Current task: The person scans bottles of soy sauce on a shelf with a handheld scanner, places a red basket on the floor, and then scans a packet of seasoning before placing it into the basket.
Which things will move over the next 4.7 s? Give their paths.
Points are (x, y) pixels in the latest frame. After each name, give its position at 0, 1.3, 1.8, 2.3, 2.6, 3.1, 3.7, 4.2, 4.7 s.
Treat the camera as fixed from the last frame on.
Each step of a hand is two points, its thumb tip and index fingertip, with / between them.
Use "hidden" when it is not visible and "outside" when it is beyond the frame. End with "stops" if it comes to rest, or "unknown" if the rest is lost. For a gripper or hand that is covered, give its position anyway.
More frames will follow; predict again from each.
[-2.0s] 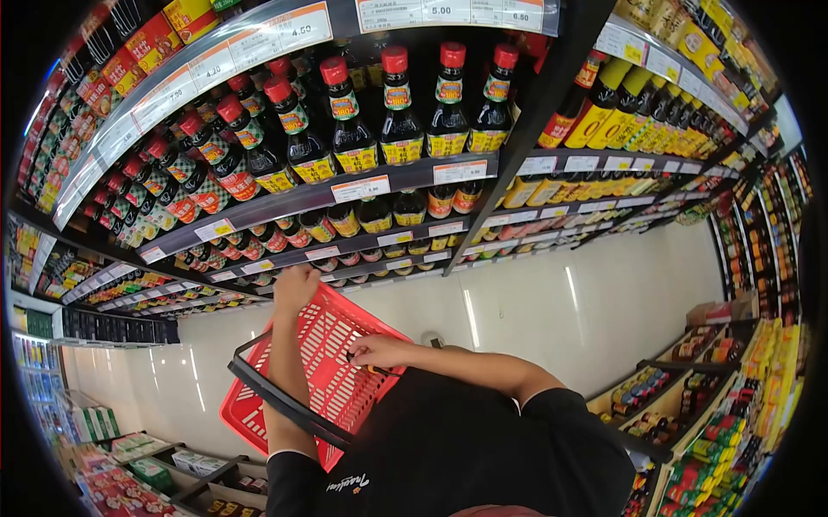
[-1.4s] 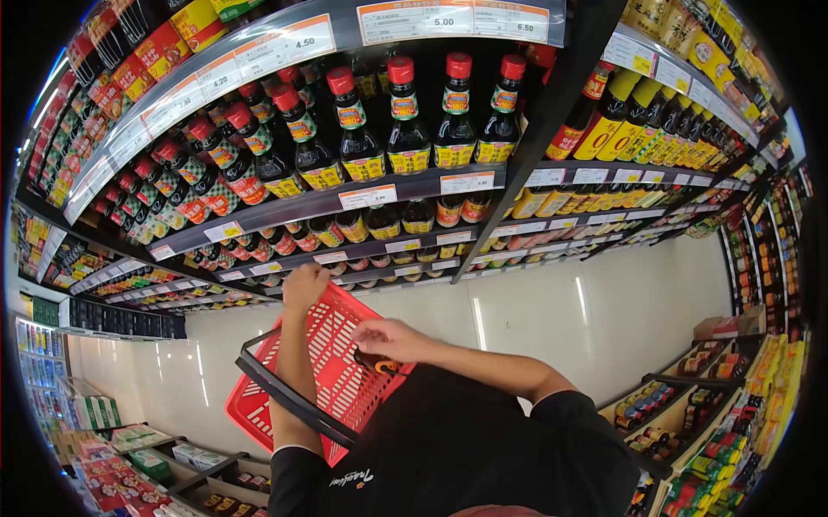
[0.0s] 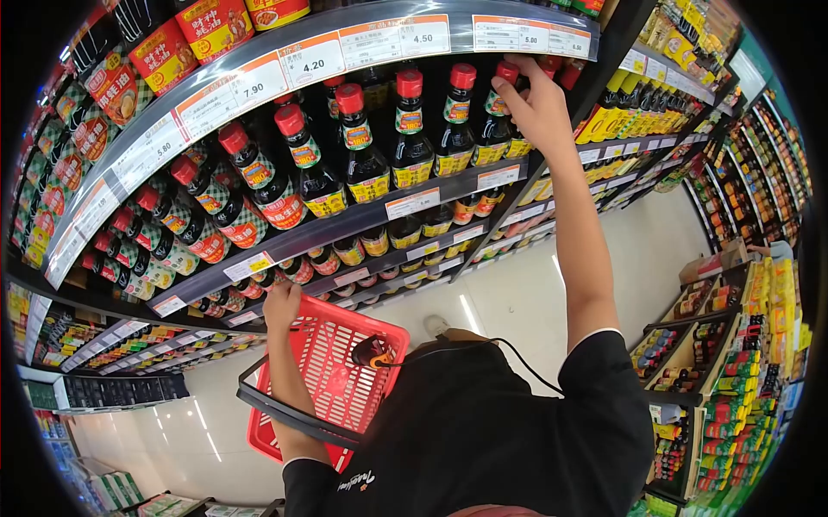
red shopping basket: (330, 379) (348, 364) (349, 366) (350, 363) (348, 361) (345, 360) (344, 358) (346, 355) (338, 362)
soy sauce bottle with red cap and yellow label: (454, 131) (454, 131) (454, 131) (454, 131) (454, 127) (442, 114) (435, 106) stops
soy sauce bottle with red cap and yellow label: (524, 127) (524, 127) (524, 127) (524, 127) (524, 127) (524, 127) (524, 127) (522, 121) (490, 123)
left hand: (295, 285)/(294, 290) (317, 263)/(314, 265) (314, 267)/(311, 274) (317, 266)/(314, 270) (320, 261)/(317, 264) (320, 259)/(315, 261) (317, 261)/(314, 264) (325, 253)/(321, 246) (314, 263)/(312, 262)
right hand: (498, 81)/(508, 63) (430, 31)/(434, 13) (405, 29)/(410, 10) (430, 19)/(438, 3) (455, 77)/(459, 62) (433, 75)/(439, 66) (471, 57)/(476, 42) (534, 77)/(542, 61) (496, 77)/(505, 64)

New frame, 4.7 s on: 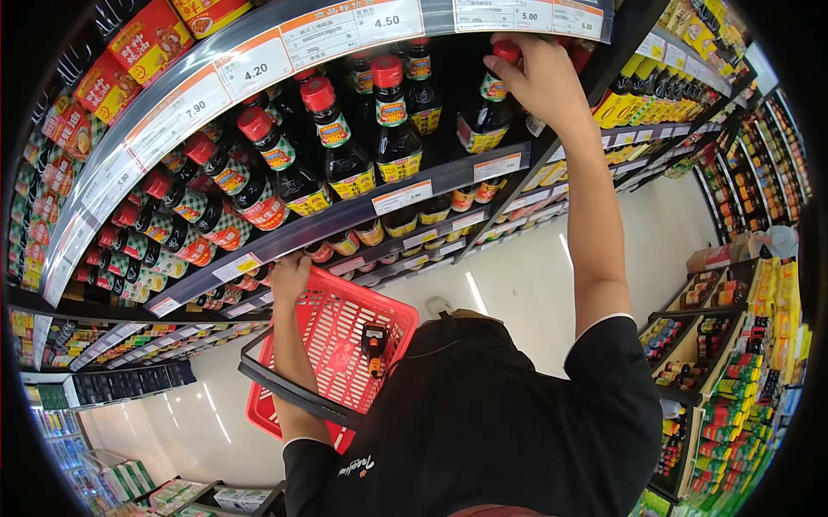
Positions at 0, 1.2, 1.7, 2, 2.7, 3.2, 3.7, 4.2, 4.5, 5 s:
red shopping basket: (333, 357) (323, 369) (313, 388) (318, 398) (346, 426) (377, 452) (334, 451) (265, 443) (254, 443) (246, 437)
black and orange handheld scanner: (374, 345) (362, 353) (349, 378) (355, 389) (389, 417) (420, 439) (373, 437) (292, 436) (279, 431) (281, 420)
soy sauce bottle with red cap and yellow label: (488, 109) (443, 116) stops
left hand: (305, 256)/(305, 255) (297, 263)/(295, 265) (289, 288)/(288, 291) (296, 302)/(296, 305) (335, 327)/(330, 330) (382, 349)/(372, 352) (309, 358)/(306, 361) (227, 364)/(230, 364) (211, 368)/(215, 367) (206, 361)/(210, 361)
right hand: (491, 59)/(501, 44) (428, 68)/(442, 44) (472, 91)/(503, 55) (373, 338)/(367, 328) (402, 419)/(392, 403) (437, 442)/(428, 431) (387, 442)/(378, 429) (301, 443)/(295, 432) (287, 438)/(281, 426) (291, 453)/(291, 434)

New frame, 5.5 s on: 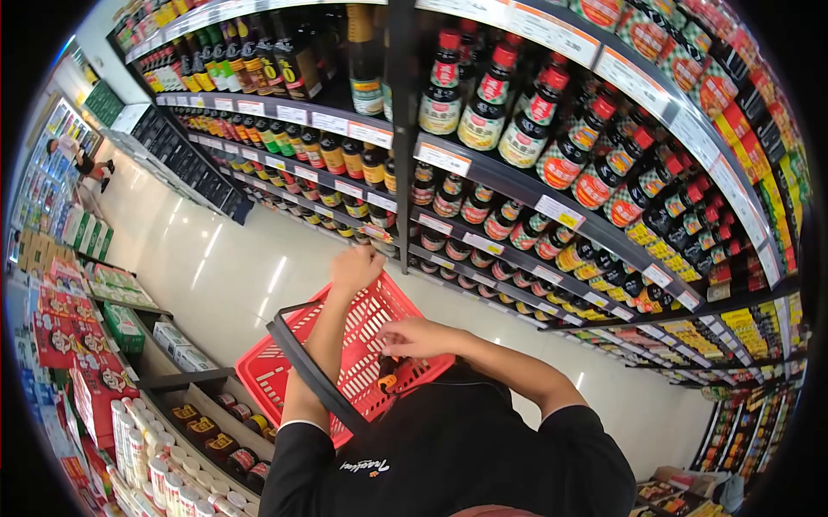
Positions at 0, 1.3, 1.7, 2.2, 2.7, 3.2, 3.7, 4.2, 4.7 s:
red shopping basket: (343, 355) (251, 326) (206, 325) (181, 294) (181, 247) (162, 252) (141, 277) (135, 254) (128, 236)
black and orange handheld scanner: (388, 368) (288, 330) (236, 319) (210, 288) (211, 241) (188, 251) (161, 275) (136, 245) (144, 232)
left hand: (378, 256)/(371, 260) (242, 247)/(243, 252) (200, 246)/(202, 250) (172, 225)/(173, 232) (194, 178)/(195, 184) (186, 185)/(187, 190) (150, 216)/(152, 221) (143, 200)/(146, 205) (137, 188)/(139, 193)
right hand: (387, 355)/(385, 343) (113, 362)/(118, 357) (80, 307)/(77, 291) (170, 253)/(172, 256) (207, 252)/(213, 251) (185, 260)/(192, 257) (156, 283)/(162, 277) (130, 244)/(134, 244) (71, 179)/(69, 176)

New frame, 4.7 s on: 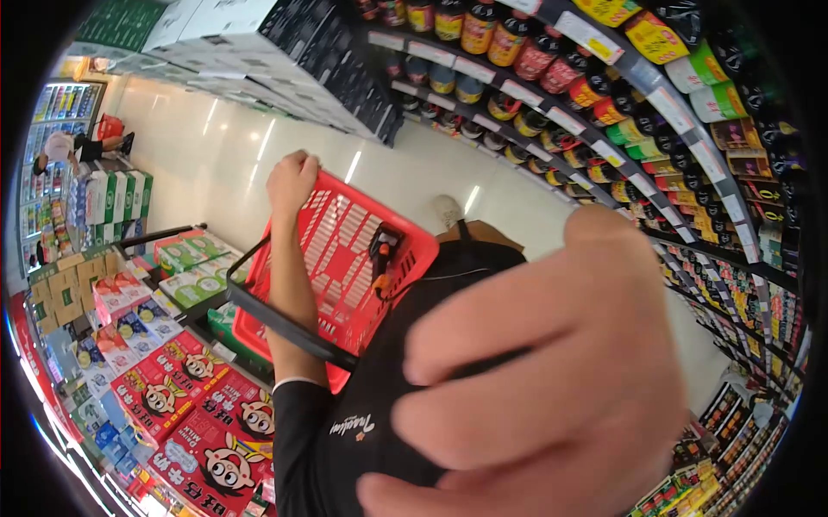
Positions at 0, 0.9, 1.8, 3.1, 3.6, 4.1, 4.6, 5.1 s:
red shopping basket: (330, 269) (286, 263) (307, 273) (436, 313) (422, 353) (432, 370) (473, 377) (474, 383)
black and orange handheld scanner: (382, 257) (340, 271) (358, 296) (484, 318) (467, 368) (479, 380) (518, 385) (515, 382)
left hand: (312, 158)/(310, 164) (318, 161)/(315, 162) (351, 179)/(346, 176) (497, 209)/(481, 208) (490, 272)/(476, 268) (502, 288)/(490, 282) (548, 294)/(532, 286) (561, 299)/(542, 293)
right hand: outside (341, 287)/(345, 278) (356, 304)/(358, 296) (480, 338)/(485, 324) (472, 376)/(473, 368) (486, 390)/(486, 381) (526, 386)/(523, 378) (524, 388)/(525, 381)

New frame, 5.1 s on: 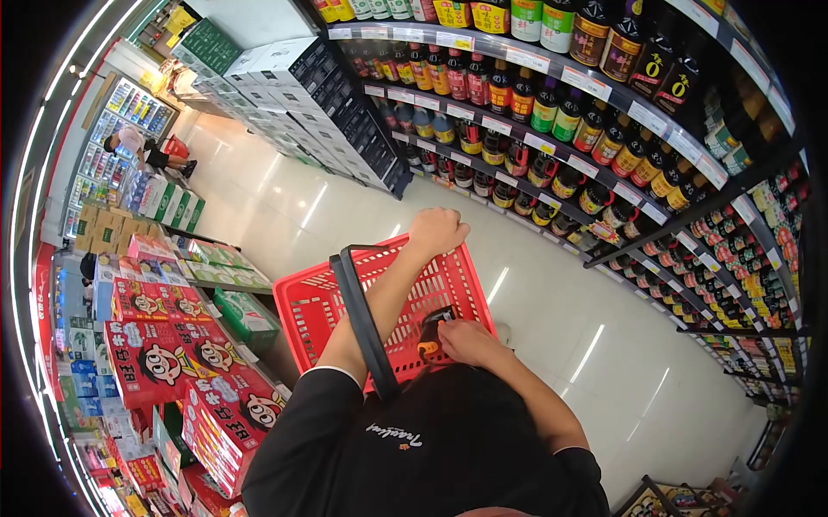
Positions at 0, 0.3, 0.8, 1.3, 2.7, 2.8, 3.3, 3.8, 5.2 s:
red shopping basket: (384, 313) (347, 267) (309, 237) (314, 217) (375, 243) (383, 256) (416, 289) (436, 291) (375, 257)
black and orange handheld scanner: (433, 331) (391, 285) (336, 248) (338, 233) (409, 271) (419, 281) (453, 319) (464, 332) (398, 298)
left hand: (463, 225)/(450, 228) (412, 183)/(405, 185) (363, 161)/(360, 151) (373, 154)/(370, 160) (455, 180)/(450, 181) (462, 188)/(457, 189) (509, 224)/(498, 222) (554, 262)/(540, 254) (470, 228)/(461, 223)
right hand: (445, 339)/(448, 335) (401, 292)/(405, 289) (344, 251)/(348, 250) (346, 238)/(351, 236) (298, 236)/(309, 204) (324, 277)/(327, 242) (486, 305)/(485, 297) (473, 342)/(480, 334) (404, 303)/(412, 298)

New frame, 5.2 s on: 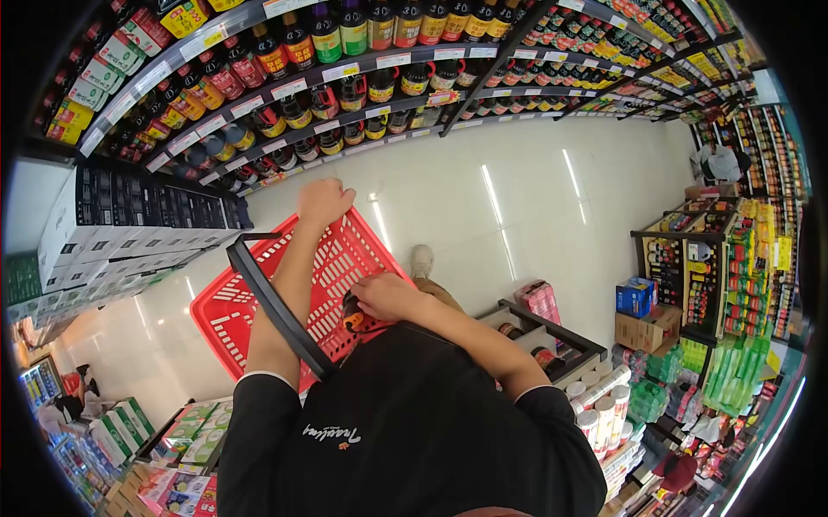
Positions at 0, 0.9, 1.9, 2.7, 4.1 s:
red shopping basket: (300, 297) (335, 285) (527, 193) (519, 115) (592, 154)
black and orange handheld scanner: (354, 308) (389, 300) (548, 239) (554, 136) (608, 155)
left hand: (349, 193)/(337, 196) (384, 180)/(370, 183) (602, 183)/(589, 175) (568, 73)/(554, 73) (571, 82)/(558, 86)
right hand: (364, 305)/(363, 295) (396, 296)/(396, 285) (555, 247)/(558, 240) (564, 140)/(564, 135) (610, 152)/(604, 148)

